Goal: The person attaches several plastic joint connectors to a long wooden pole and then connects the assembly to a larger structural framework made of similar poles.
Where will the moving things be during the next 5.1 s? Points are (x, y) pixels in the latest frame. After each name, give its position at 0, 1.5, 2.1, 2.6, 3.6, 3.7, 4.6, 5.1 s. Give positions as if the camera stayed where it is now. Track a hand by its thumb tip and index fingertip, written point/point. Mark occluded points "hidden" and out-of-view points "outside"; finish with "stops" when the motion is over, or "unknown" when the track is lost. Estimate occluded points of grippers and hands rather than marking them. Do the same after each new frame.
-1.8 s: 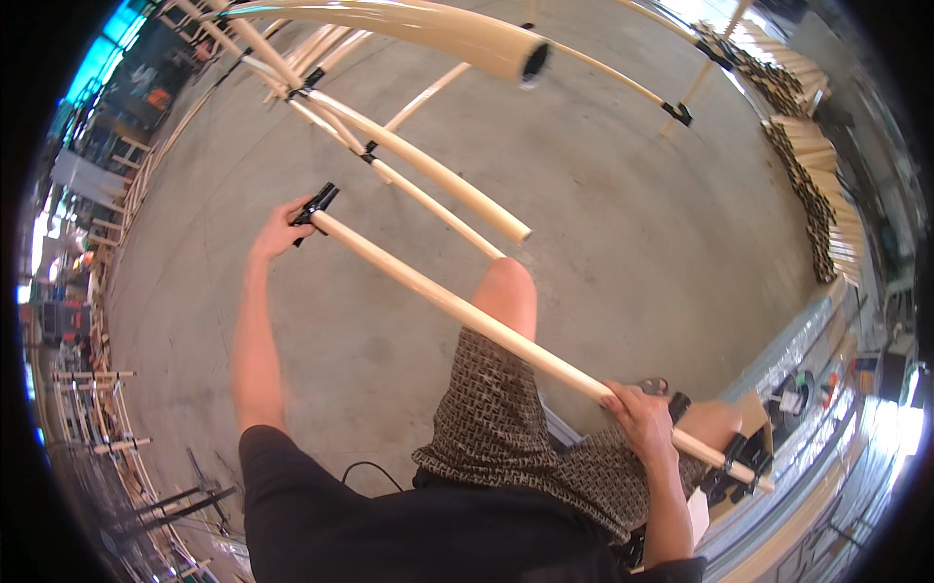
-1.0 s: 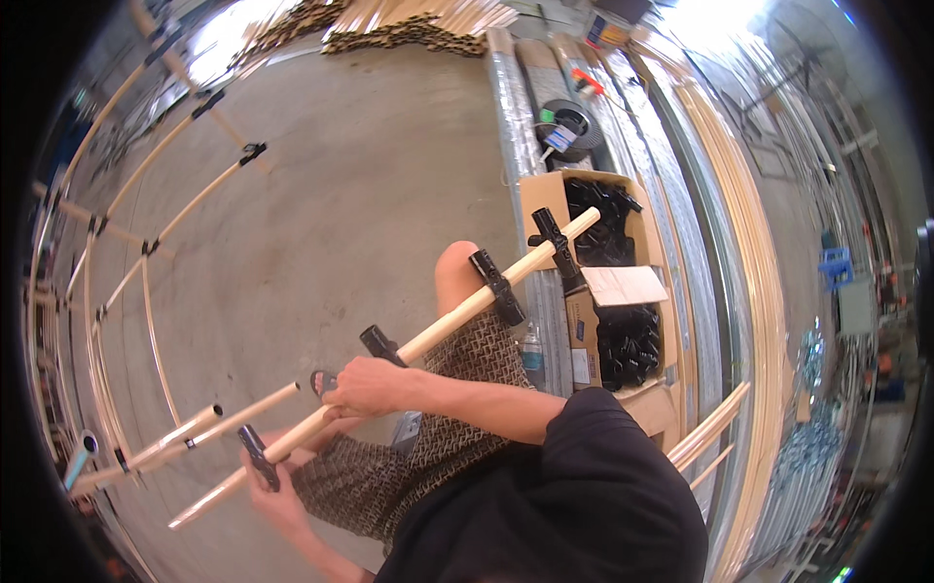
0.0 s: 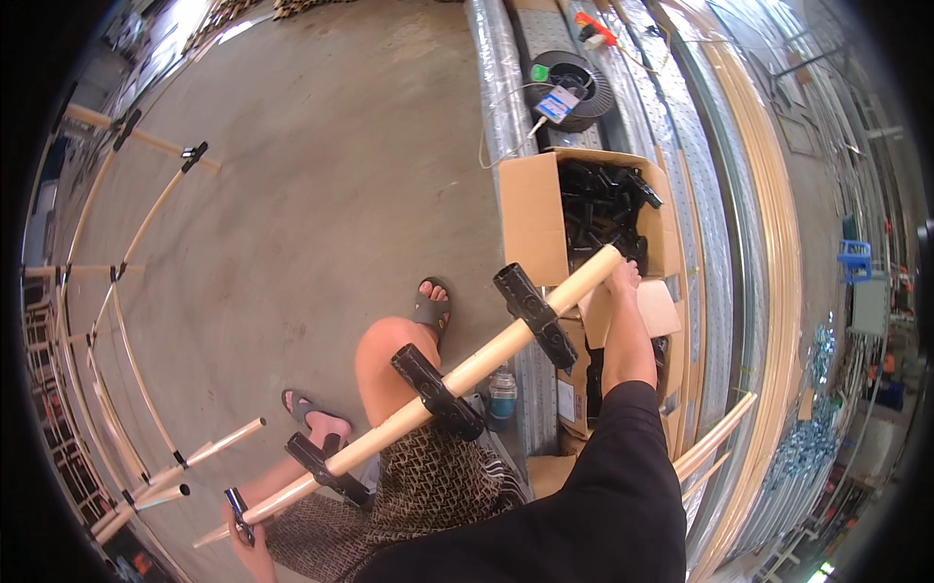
long beige pole: (401, 423) (319, 457) (319, 457) (297, 471) (323, 452) (322, 452) (321, 453) (317, 444)
black joint connector: (239, 517) (252, 537) (252, 537) (260, 519) stops
black joint connector: (328, 471) (304, 518) (304, 518) (322, 488) (319, 481) (319, 479) (320, 480) (332, 477)
black joint connector: (436, 391) (426, 430) (426, 430) (431, 432) (413, 434) (413, 432) (414, 433) (419, 421)
black joint connector: (534, 315) (509, 385) (509, 385) (516, 395) (485, 393) (483, 392) (486, 390) (494, 383)
black joint connector: hidden (233, 474) (210, 541) (244, 569) (235, 549) stops
left hand: (259, 530)/(232, 513) (223, 494)/(238, 465) (221, 554)/(210, 540) (242, 574)/(243, 569) (228, 550)/(232, 549) (231, 551)/(235, 551) (234, 559)/(240, 559) (231, 552)/(236, 554)
right hand: (607, 270)/(618, 265) (243, 478)/(247, 452) (254, 505)/(244, 480) (294, 503)/(279, 484) (278, 506)/(278, 485) (279, 505)/(279, 485) (277, 505)/(279, 484) (279, 503)/(293, 489)

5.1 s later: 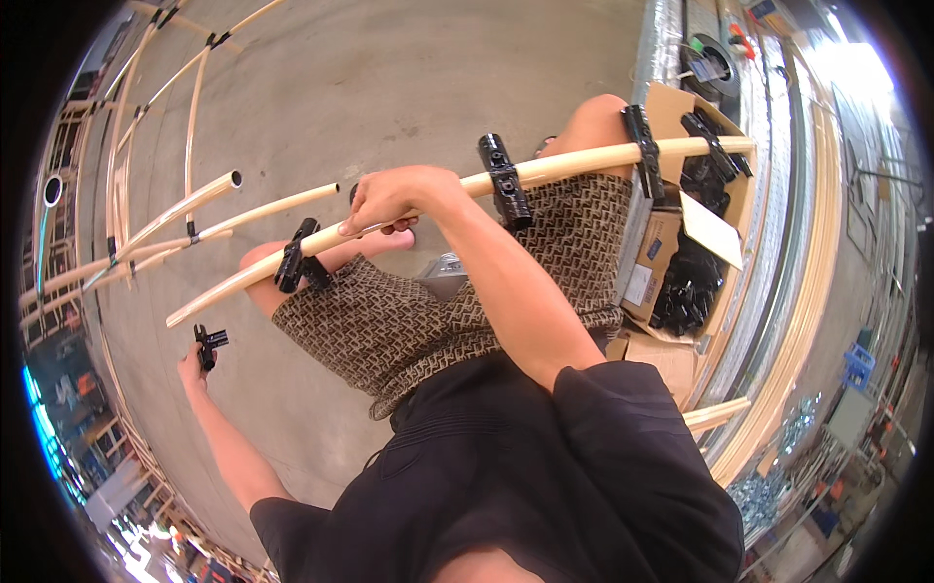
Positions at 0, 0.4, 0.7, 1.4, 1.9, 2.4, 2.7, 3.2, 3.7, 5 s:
long beige pole: (430, 195) (443, 191) (446, 191) (435, 201) (374, 217) (378, 214) (375, 216) (424, 207) (440, 204) (449, 150)
black joint connector: (296, 255) (300, 247) (299, 251) (304, 251) (313, 248) (315, 244) (308, 245) (328, 242) (349, 231) (310, 195)
black joint connector: (505, 181) (517, 181) (510, 181) (500, 173) (499, 176) (506, 174) (500, 175) (509, 180) (540, 182) (611, 116)
black joint connector: (644, 150) (655, 157) (649, 152) (641, 149) (647, 161) (647, 157) (649, 155) (646, 149) (662, 164) (813, 128)
black joint connector: (711, 146) (722, 156) (716, 148) (711, 137) (716, 163) (714, 150) (714, 154) (716, 147) (730, 164) (857, 149)
black joint connector: (207, 345) (199, 329) (192, 326) (182, 323) (181, 303) (185, 303) (183, 303) (197, 297) (197, 284) (200, 247)
left hand: (198, 340)/(202, 345) (191, 323)/(195, 329) (179, 318)/(184, 324) (182, 324)/(184, 320) (185, 318)/(170, 299) (192, 318)/(176, 294) (191, 323)/(178, 298) (207, 308)/(184, 293) (210, 294)/(191, 286) (216, 254)/(197, 251)
right hand: (352, 235)/(371, 233) (357, 231)/(380, 227) (353, 236)/(378, 234) (355, 230)/(381, 233) (375, 219)/(399, 222) (378, 222)/(389, 205) (372, 228)/(373, 207) (365, 235)/(362, 213) (399, 241)/(390, 240) (326, 215)/(313, 171)

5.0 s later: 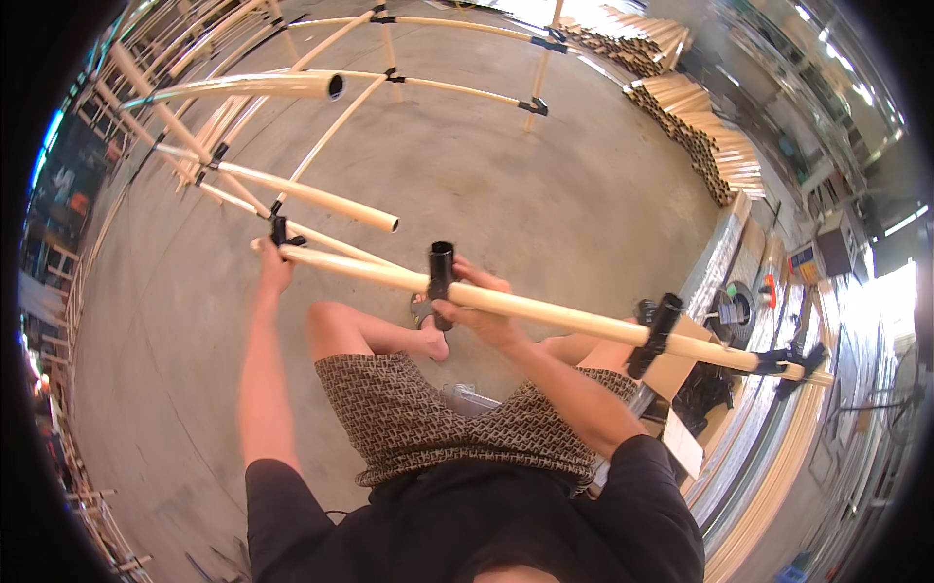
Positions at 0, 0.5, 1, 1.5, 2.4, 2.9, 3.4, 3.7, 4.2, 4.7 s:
long beige pole: (525, 309) (628, 287) (658, 286) (661, 254) (620, 209) (604, 190) (612, 232) (610, 262) (586, 271) (539, 289)
black joint connector: (441, 284) (548, 284) (561, 293) (537, 281) (508, 259) (511, 248) (566, 259) (599, 267) (565, 273) (511, 287)
black joint connector: (655, 335) (770, 280) (745, 276) (639, 270) (614, 235) (613, 217) (665, 239) (691, 259) (651, 275) (591, 293)
black joint connector: (776, 361) (779, 312) (777, 272) (669, 262) (645, 225) (644, 207) (693, 234) (725, 257) (684, 275) (632, 292)
black joint connector: (803, 372) (884, 301) hidden hidden hidden hidden hidden hidden (914, 259) (832, 284)
black joint connector: (282, 238) (400, 285) (438, 307) (447, 305) (447, 299) (448, 298) (461, 305) (455, 300) (402, 284) (297, 286)
left hand: (290, 254)/(277, 237) (418, 298)/(398, 281) (443, 307)/(437, 301) (448, 299)/(442, 300) (444, 294)/(444, 293) (447, 293)/(446, 290) (472, 321)/(456, 315) (473, 313)/(458, 312) (418, 296)/(395, 297) (311, 304)/(292, 285)
right hand: (441, 305)/(446, 269) (535, 306)/(533, 270) (535, 309)/(534, 286) (505, 292)/(498, 270) (470, 275)/(458, 250) (462, 270)/(449, 244) (504, 280)/(502, 261) (535, 288)/(528, 270) (534, 284)/(531, 252) (500, 311)/(497, 280)

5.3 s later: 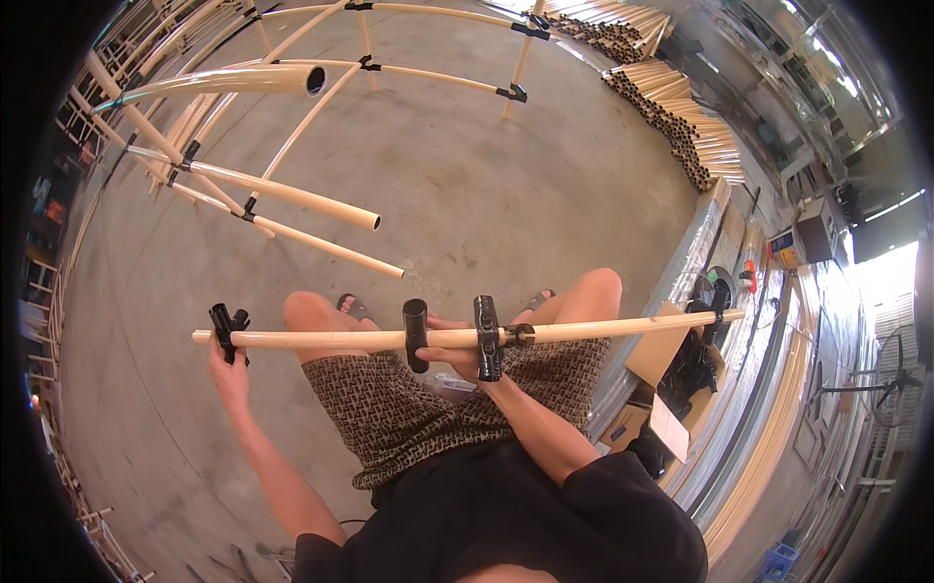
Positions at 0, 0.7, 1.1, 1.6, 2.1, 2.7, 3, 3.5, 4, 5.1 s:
long beige pole: (460, 338) (501, 338) (520, 333) (511, 337) (544, 328) (538, 339) (537, 346) (537, 350) (526, 353) (545, 353)
black joint connector: (416, 335) (397, 338) (420, 333) (417, 337) (380, 341) (369, 356) (368, 358) (370, 357) (367, 352) (379, 350)
black joint connector: (487, 338) (464, 341) (485, 338) (483, 339) (449, 340) (428, 356) (423, 358) (422, 358) (422, 358) (437, 357)
black joint connector: (518, 335) (490, 334) (511, 333) (511, 335) (596, 322) (662, 322) (651, 329) (653, 338) (655, 341) (725, 334)
black joint connector: (718, 315) (718, 309) (715, 315) (715, 314) (742, 292) (719, 309) (669, 320) (728, 334) (668, 393) hidden
black joint connector: (226, 331) (227, 328) (241, 317) (241, 329) (217, 354) (208, 367) (215, 359) (221, 349) (222, 343) (233, 337)
left hand: (239, 345)/(217, 327) (241, 340)/(222, 311) (290, 334)/(259, 292) (399, 360)/(396, 339) (375, 361)/(377, 337) (364, 371)/(364, 355) (360, 369)/(359, 357) (352, 368)/(361, 350) (354, 365)/(361, 349) (371, 360)/(374, 346)
right hand: (421, 353)/(413, 324) (491, 414)/(480, 390) (531, 351)/(543, 340) (500, 335)/(522, 338) (591, 318)/(609, 309) (676, 329)/(685, 323) (678, 316)/(692, 317) (731, 328)/(738, 335) (685, 361)/(691, 352) (719, 329)/(729, 331)

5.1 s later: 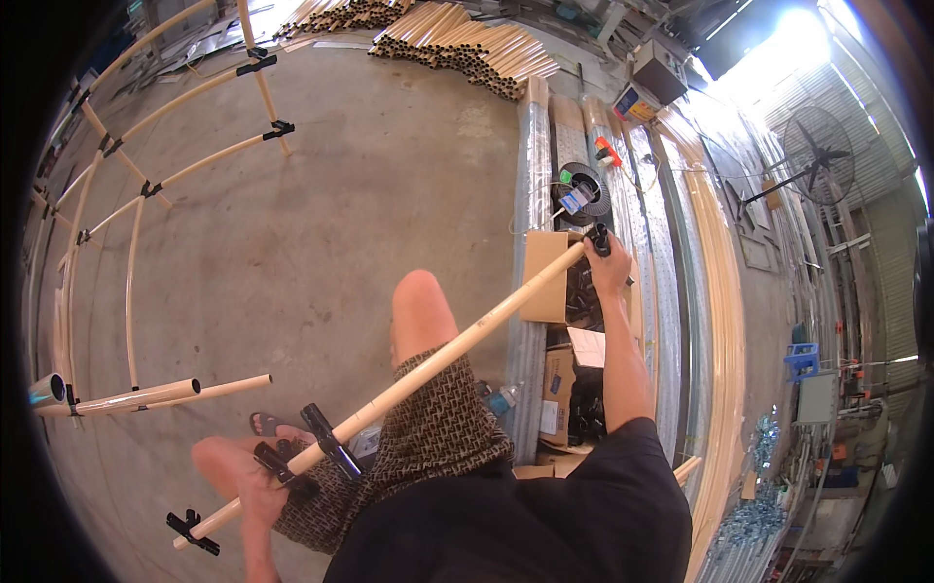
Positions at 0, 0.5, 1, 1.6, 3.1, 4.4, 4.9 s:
long beige pole: (416, 379) (399, 388) (355, 423) (337, 428) (407, 386) (407, 382) (402, 390)
black joint connector: (597, 239) (639, 235) (369, 354) (230, 436) (273, 497) stops
black joint connector: hidden hidden (452, 335) (353, 355) (607, 217) (592, 202) (568, 223)
left hand: (286, 479)/(280, 466) (282, 480)/(275, 462) (286, 483)/(246, 434) (258, 436)/(246, 426) (291, 493)/(273, 481) stops
right hand: (587, 238)/(600, 232) (635, 228)/(646, 231) (383, 343)/(383, 315) (282, 360)/(317, 359) (591, 207)/(602, 204) (573, 203)/(592, 207) (558, 218)/(575, 220)

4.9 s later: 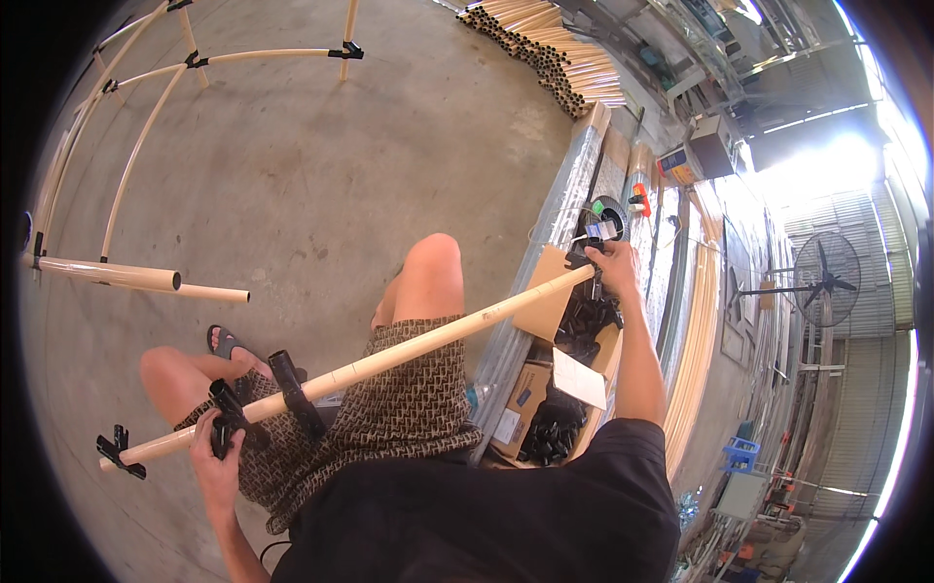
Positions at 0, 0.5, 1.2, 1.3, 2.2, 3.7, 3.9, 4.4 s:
long beige pole: (382, 360) (373, 372) (355, 371) (351, 368) (338, 364) (370, 371) stops
black joint connector: (236, 414) (238, 415) (233, 431) (232, 436) (246, 434) (240, 435) stops
black joint connector: (296, 394) (297, 398) (284, 406) (281, 410) (294, 397) (290, 411) stops
black joint connector: (222, 434) (189, 480) (188, 486) (191, 494) (200, 498) (189, 488) stops
black joint connector: (587, 254) (590, 270) (573, 238) (564, 230) (555, 194) (586, 229) (585, 234) (595, 237)
black joint connector: (120, 455) (114, 443) (129, 485) (135, 497) (145, 508) (131, 487) stops
left hand: (237, 437)/(220, 419) (180, 453)/(183, 451) (170, 467)/(171, 456) (173, 475)/(174, 464) (183, 481)/(183, 472) (174, 470)/(176, 460) stops
right hand: (591, 249)/(604, 256) (587, 274)/(604, 265) (566, 247)/(584, 237) (556, 238)/(578, 223) (556, 196)/(571, 186) (596, 217)/(597, 226) (592, 219)/(601, 235) (591, 244)/(609, 255)

